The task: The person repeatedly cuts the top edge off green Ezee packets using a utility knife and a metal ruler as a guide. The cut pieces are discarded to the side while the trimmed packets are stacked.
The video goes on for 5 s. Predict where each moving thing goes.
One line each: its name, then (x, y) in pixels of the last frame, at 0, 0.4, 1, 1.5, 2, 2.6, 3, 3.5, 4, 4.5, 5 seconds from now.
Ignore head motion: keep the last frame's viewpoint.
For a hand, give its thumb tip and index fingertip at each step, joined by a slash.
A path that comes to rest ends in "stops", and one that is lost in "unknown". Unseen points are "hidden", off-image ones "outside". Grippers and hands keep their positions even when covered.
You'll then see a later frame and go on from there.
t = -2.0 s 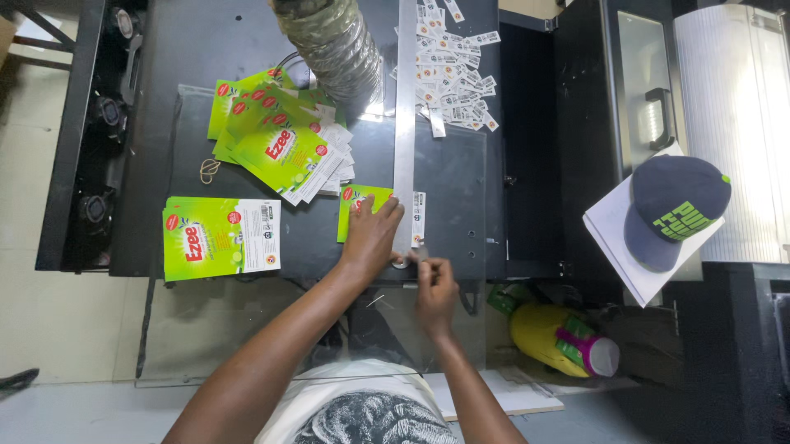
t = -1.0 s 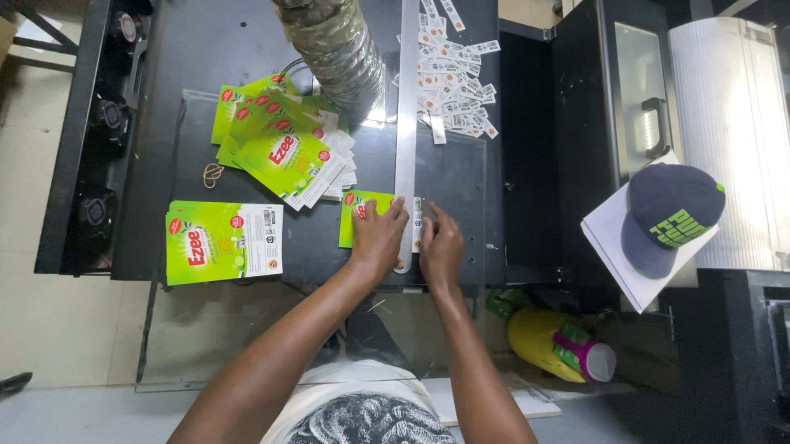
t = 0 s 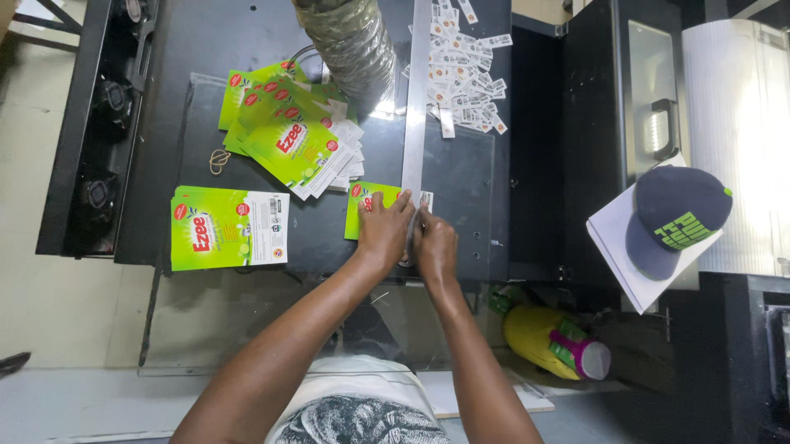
utility knife blade: (418, 217) (416, 246) (416, 271) (436, 229) (445, 229) (441, 228) (443, 230) (455, 122) (469, 244) (452, 272) (425, 281)
green Ezee packet: (383, 213) (383, 214) (381, 216) (376, 218) (371, 230) (309, 143) (304, 147) stops
green Ezee packet: (230, 229) (230, 229) (230, 229) (230, 229) (230, 229) (230, 229) (230, 229) (233, 236) (238, 242) (367, 226) (379, 220)
white printed packet strip: hidden hidden (424, 234) (431, 222) (438, 216) (438, 216) (438, 216) (441, 129) stops
left hand: (402, 257)/(410, 205) (401, 256)/(409, 207) (399, 256)/(408, 207) (404, 261)/(406, 211) (383, 258)/(349, 221) (310, 167)/(272, 125) (288, 192)/(258, 161) (232, 280)/(236, 253) (204, 262)/(232, 252) (360, 249)/(361, 251) (402, 243)/(403, 212)
right hand: (419, 216)/(415, 210) (417, 250)/(413, 241) (415, 289)/(417, 269) (435, 240)/(439, 235) (442, 239)/(446, 235) (439, 241)/(440, 237) (452, 229)/(443, 232) (452, 122)/(449, 121) (471, 242)/(467, 247) (453, 272)/(447, 274) (430, 271)/(429, 273)

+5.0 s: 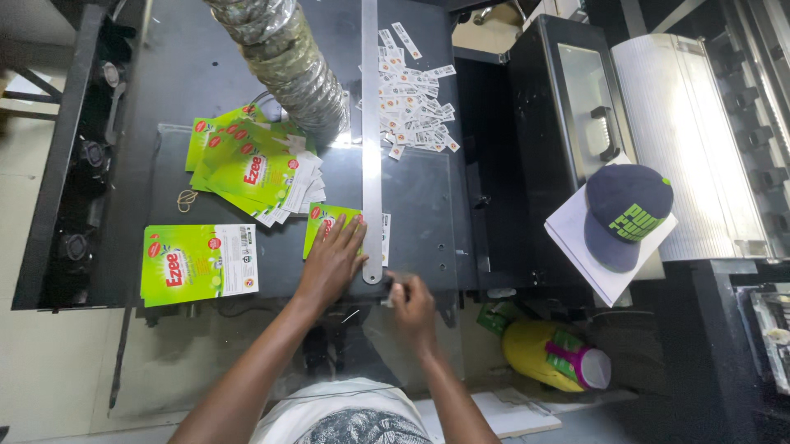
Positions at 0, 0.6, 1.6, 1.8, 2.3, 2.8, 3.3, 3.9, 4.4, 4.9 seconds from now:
utility knife blade: (394, 290) (378, 282) (377, 283) (376, 283) (377, 283) (377, 283) (401, 262) (383, 215) (383, 234) (384, 268)
left hand: (368, 256)/(367, 226) (369, 251)/(368, 219) (367, 252)/(369, 220) (367, 250)/(370, 220) (367, 253)/(370, 219) (370, 253)/(368, 222) (373, 277)/(369, 221) stops
right hand: (396, 279)/(397, 282) (376, 280)/(376, 291) (375, 278)/(376, 290) (376, 279)/(376, 290) (375, 279)/(376, 292) (376, 277)/(378, 291) (407, 250)/(404, 252) (381, 215)/(381, 204) (380, 237)/(380, 225) (384, 280)/(384, 267)

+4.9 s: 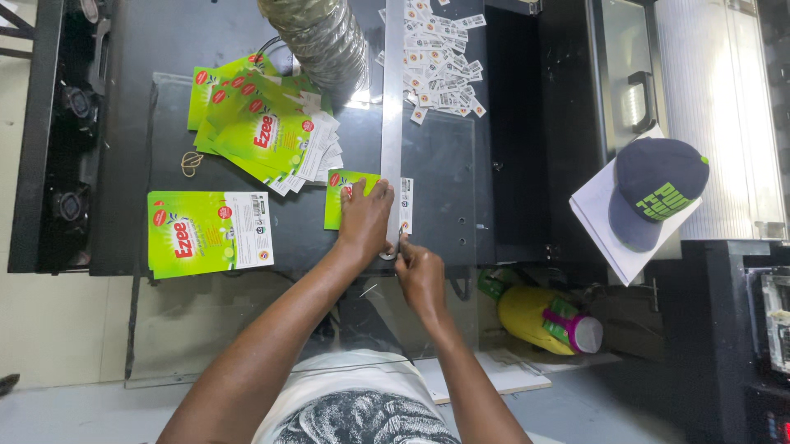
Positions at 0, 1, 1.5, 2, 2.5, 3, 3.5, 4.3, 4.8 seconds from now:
utility knife blade: (401, 244) (404, 191) (403, 253) (423, 208) (432, 209) (399, 228) (397, 229) (426, 142) (439, 218)
green Ezee packet: (364, 202) (363, 201) (364, 203) (363, 202) (363, 205) (357, 209) (296, 149) (271, 129) (271, 129)
green Ezee packet: (211, 233) (211, 233) (211, 233) (211, 233) (211, 233) (211, 233) (211, 233) (214, 235) (267, 236)
white printed packet strip: hidden hidden (405, 206) (420, 204) (426, 206) (426, 206) (426, 206) (428, 130) (429, 130)
left hand: (388, 250)/(390, 191) (389, 252)/(390, 191) (387, 252)/(390, 191) (390, 253)/(390, 191) (389, 253)/(392, 193) (366, 231)/(323, 195) (289, 157)/(269, 130) (215, 287)/(213, 254) (238, 268)/(255, 259)
right hand: (402, 257)/(400, 242) (405, 191)/(403, 178) (404, 262)/(399, 245) (435, 220)/(431, 216) (440, 219)/(430, 218) (409, 238)/(399, 240) (408, 236)/(401, 238) (438, 152)/(432, 154) (452, 217)/(443, 213)

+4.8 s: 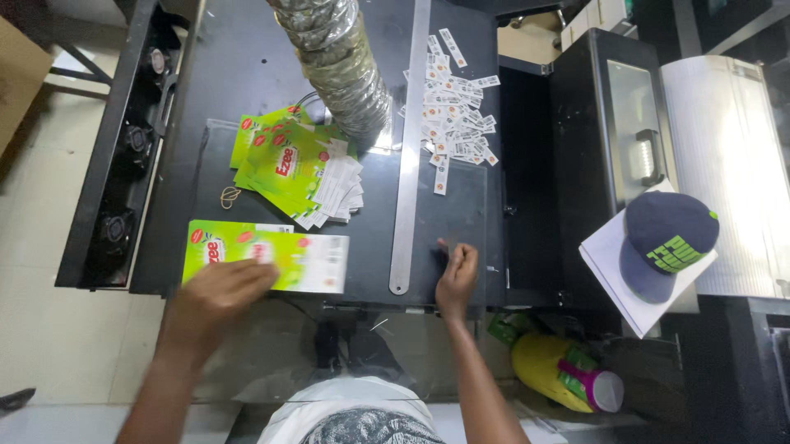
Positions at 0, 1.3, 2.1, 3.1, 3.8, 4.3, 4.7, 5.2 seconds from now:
utility knife blade: (449, 254) (411, 291) stops
green Ezee packet: (286, 261) (380, 242) stops
left hand: (258, 290)/(274, 282) (399, 269)/(398, 238) (401, 273)/(402, 240) (403, 272)/(403, 240) (402, 271)/(403, 239) (401, 273)/(403, 239) stops
right hand: (462, 254)/(453, 249) (390, 306)/(406, 274) (396, 300)/(406, 280) (400, 298)/(408, 280) (400, 297)/(407, 279) (401, 297)/(407, 280) (403, 294)/(407, 280) (398, 299)/(407, 279)

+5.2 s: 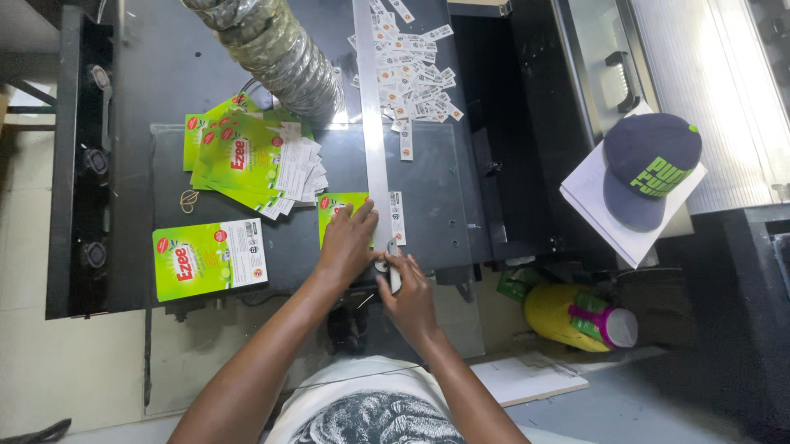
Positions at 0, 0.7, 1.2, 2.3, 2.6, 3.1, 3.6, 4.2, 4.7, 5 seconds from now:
utility knife blade: (395, 266) (415, 208) (397, 196) (394, 232) (395, 247) (396, 274) (394, 207) (395, 244) (418, 256) (407, 208)
right hand: (380, 275)/(385, 255) (425, 226)/(425, 196) (401, 204)/(401, 198) (394, 244)/(393, 220) (394, 258)/(396, 237) (397, 288)/(397, 261) (395, 215)/(396, 195) (396, 258)/(395, 238) (415, 250)/(419, 245) (409, 216)/(410, 220)

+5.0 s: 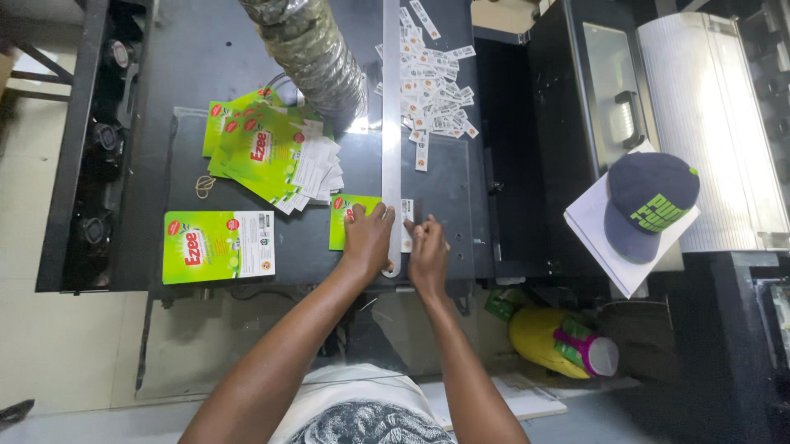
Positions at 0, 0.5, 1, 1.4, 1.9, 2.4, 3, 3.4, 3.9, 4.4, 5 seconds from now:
utility knife blade: (418, 217) (425, 226) (413, 223) (405, 205) (412, 230) (428, 218) (408, 250) (391, 250) (392, 250) (434, 246) (431, 119)
green Ezee packet: (368, 223) (366, 224) (367, 224) (368, 223) (367, 224) (365, 226) (366, 233) (368, 234) (285, 163) (272, 160) (272, 160)
white printed packet strip: (407, 224) (412, 225) (409, 225) (409, 225) (409, 225) (422, 225) (420, 231) (420, 231) (420, 231) (421, 233) (412, 138)
left hand: (389, 270)/(389, 213) (389, 271)/(389, 213) (388, 269)/(390, 214) (388, 267)/(391, 214) (386, 268)/(390, 215) (386, 269)/(390, 216) (375, 265)/(331, 231) (362, 261)/(341, 235) (282, 194)/(249, 140) (260, 202)/(217, 166) (234, 296)/(226, 252)
right hand: (420, 225)/(420, 229) (427, 242)/(429, 244) (423, 234)/(424, 233) (402, 209)/(400, 203) (410, 240)/(410, 224) (430, 229)/(434, 223) (411, 262)/(408, 262) (401, 261)/(400, 262) (402, 262)/(401, 262) (439, 256)/(423, 262) (435, 131)/(431, 138)

